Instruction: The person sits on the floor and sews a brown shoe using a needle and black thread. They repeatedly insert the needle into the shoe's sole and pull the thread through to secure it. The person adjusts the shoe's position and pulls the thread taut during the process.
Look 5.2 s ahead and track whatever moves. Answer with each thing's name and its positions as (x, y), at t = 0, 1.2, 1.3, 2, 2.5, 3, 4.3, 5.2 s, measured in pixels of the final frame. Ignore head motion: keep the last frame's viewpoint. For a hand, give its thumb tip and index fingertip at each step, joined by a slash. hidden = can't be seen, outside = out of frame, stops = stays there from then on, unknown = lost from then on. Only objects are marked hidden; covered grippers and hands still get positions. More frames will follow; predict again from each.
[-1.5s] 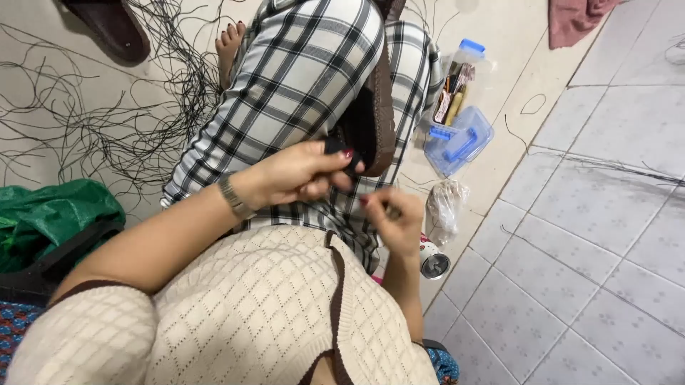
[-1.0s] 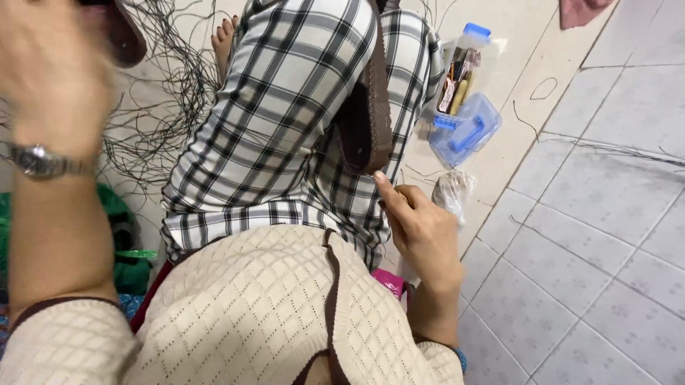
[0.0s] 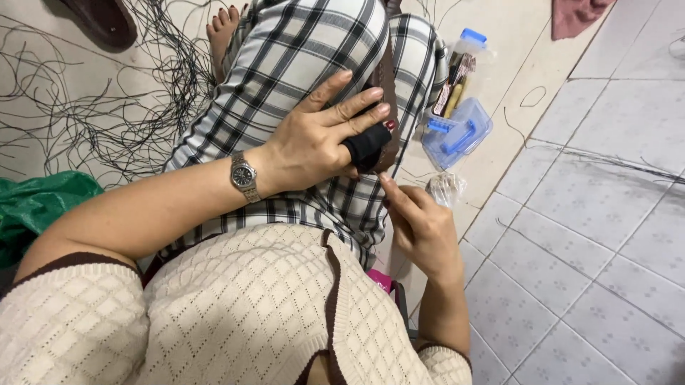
sewing awl with wooden handle: (396, 192) (391, 190) (389, 191) (405, 225) (426, 212) (519, 250) (386, 266) (398, 193)
black sewing thread: hidden (366, 175) (364, 179) (374, 201) (388, 195) (421, 194) (346, 190) hidden
left hand: (364, 157)/(358, 148) (353, 178)/(353, 165) (348, 192)/(349, 179) (354, 177)/(362, 167) (354, 180)/(350, 175) outside (345, 159)/(316, 162) (364, 157)/(356, 146)
right hand: (392, 204)/(381, 178) (389, 192)/(388, 181) (386, 193)/(381, 176) (372, 224)/(382, 210) (403, 210)/(402, 206) (556, 234)/(568, 248) (376, 274)/(346, 264) (399, 202)/(378, 168)

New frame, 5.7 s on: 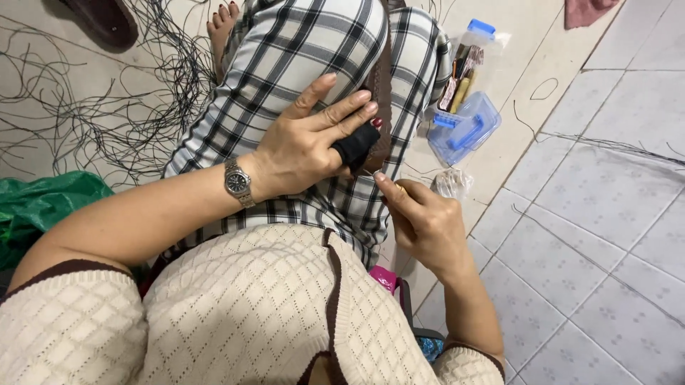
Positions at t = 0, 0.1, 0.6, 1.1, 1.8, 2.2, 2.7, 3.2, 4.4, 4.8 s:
brown sandal: (380, 86) (380, 84) (377, 82) (376, 93) (384, 98) (375, 97) (383, 101) (378, 94) stops
sewing awl with wooden handle: (396, 188) (394, 185) (388, 182) (383, 193) (420, 229) (406, 224) (429, 221) (534, 258) (392, 268) (404, 195)
black sewing thread: hidden hidden hidden (356, 181) (389, 197) (375, 201) (388, 202) (425, 202) (339, 202) hidden
left hand: (362, 154)/(357, 143) (359, 150)/(348, 146) (365, 155)/(359, 135) (325, 218)/(354, 182) (349, 187)/(360, 174) (349, 185)/(360, 163) (344, 190)/(345, 178) (144, 1)/outside (331, 165)/(323, 164) (171, 45)/(93, 52)
right hand: (392, 198)/(378, 177) (392, 195)/(376, 174) (385, 193)/(373, 169) (382, 196)/(379, 180) (417, 248)/(408, 215) (380, 218)/(386, 210) (409, 217)/(402, 216) (581, 276)/(597, 268) (377, 273)/(352, 255) (394, 196)/(383, 171)

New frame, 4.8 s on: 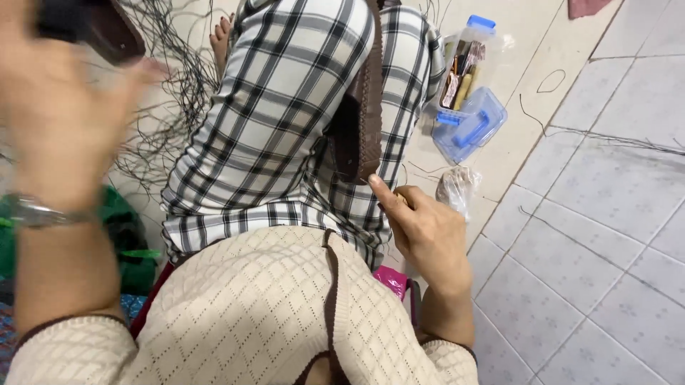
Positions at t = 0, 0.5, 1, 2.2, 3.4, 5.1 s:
sewing awl with wooden handle: (397, 198) (391, 202) (377, 190) (386, 209) (395, 229) (396, 207)
black sewing thread: hidden hidden hidden (351, 192) (352, 211) (344, 177)
left hand: (162, 58)/(86, 70) (351, 170)/(351, 160) (359, 171)/(344, 155) (331, 202)/(342, 193) (324, 205)/(324, 200) (116, 59)/(109, 65)
right hand: (389, 199)/(374, 174) (393, 210)/(372, 177) (373, 194)/(361, 171) (393, 214)/(373, 195) (382, 228)/(369, 217) (389, 211)/(377, 185)

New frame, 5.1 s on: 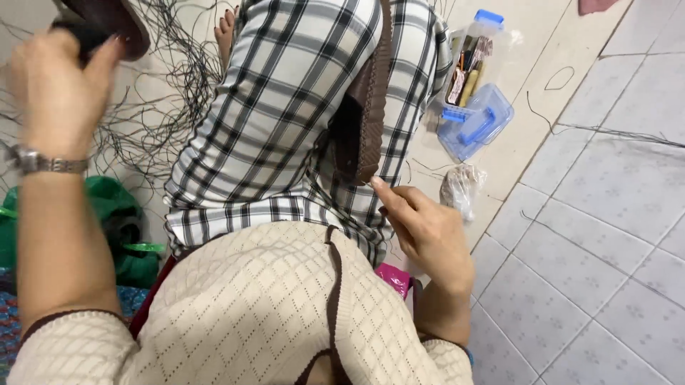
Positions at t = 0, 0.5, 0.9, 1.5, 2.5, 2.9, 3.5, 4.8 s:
brown sandal: (368, 94) (363, 85) (361, 81) (363, 92) (363, 92) (363, 92) (371, 94) (367, 98)
sewing awl with wooden handle: (394, 199) (391, 195) (379, 181) (377, 190) (370, 196) (372, 195) (401, 228) (422, 229)
black sewing thread: (342, 171) (343, 175) (344, 179) (346, 187) (345, 184) (341, 181) (364, 209) (344, 186)
left hand: (111, 49)/(104, 56) (353, 170)/(344, 154) (347, 159)/(347, 145) (314, 212)/(337, 196) (335, 189)/(337, 173) (327, 190)/(331, 173) (344, 194)/(338, 177) (263, 131)/(258, 142)
right hand: (386, 204)/(374, 177) (396, 207)/(367, 170) (384, 195)/(360, 166) (374, 189)/(368, 181) (374, 203)/(364, 183) (371, 195)/(362, 184) (372, 228)/(372, 223) (425, 210)/(432, 212)

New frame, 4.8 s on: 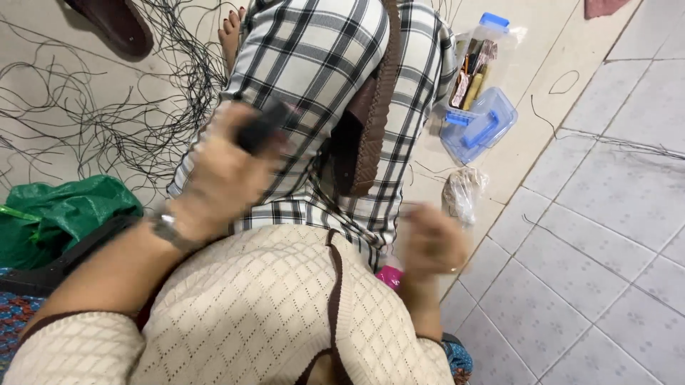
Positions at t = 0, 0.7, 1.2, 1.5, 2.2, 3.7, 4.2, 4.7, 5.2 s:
brown sandal: (372, 103) (358, 85) (377, 90) (377, 90) (377, 90) (382, 76) (390, 71) (381, 76) (377, 71)
sewing awl with wooden handle: (426, 235) (393, 161) (396, 194) (386, 206) (397, 203) (397, 188) (429, 237) (394, 195) (389, 188)
black sewing thread: (348, 190) (352, 192) (355, 194) (355, 182) (347, 171) hidden hidden hidden hidden
left hand: (268, 135)/(263, 145) (359, 193)/(343, 181) (334, 199)/(297, 201) (339, 158)/(320, 164) (109, 48)/(87, 62) (355, 176)/(353, 144) (359, 175)/(356, 153) (355, 177)/(352, 149) (359, 180)/(338, 154)
right hand: (429, 216)/(437, 218) (371, 145)/(389, 104) (367, 187)/(382, 166) (361, 188)/(361, 199) (391, 209)/(375, 183) (393, 197)/(372, 173) (416, 241)/(399, 201) (390, 200)/(372, 174) (387, 199)/(369, 172)

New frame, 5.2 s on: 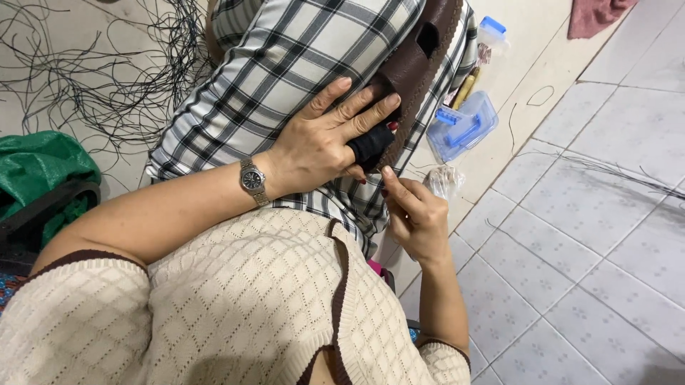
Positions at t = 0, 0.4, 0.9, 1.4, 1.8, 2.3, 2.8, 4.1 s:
brown sandal: (412, 73) (413, 77) (411, 75) (413, 71) (411, 88) stops
sewing awl with wooden handle: (400, 190) (397, 187) (404, 190) (401, 188) (385, 196) (389, 198) (395, 200) (465, 225)
black sewing thread: hidden hidden hidden hidden (351, 183) (368, 189) (365, 189) (413, 203)
left hand: (376, 179)/(352, 149) (376, 177)/(355, 146) (368, 173)/(373, 137) (374, 180)/(353, 148) (339, 192)/(328, 179) (330, 217)/(357, 180) (344, 201)/(347, 191) (365, 195)/(355, 181)
right hand: (394, 201)/(384, 172) (391, 191)/(383, 170) (399, 198)/(384, 171) (391, 199)/(381, 172) (382, 199)/(375, 177) (389, 203)/(385, 189) (399, 209)/(386, 191) (445, 214)/(446, 217)

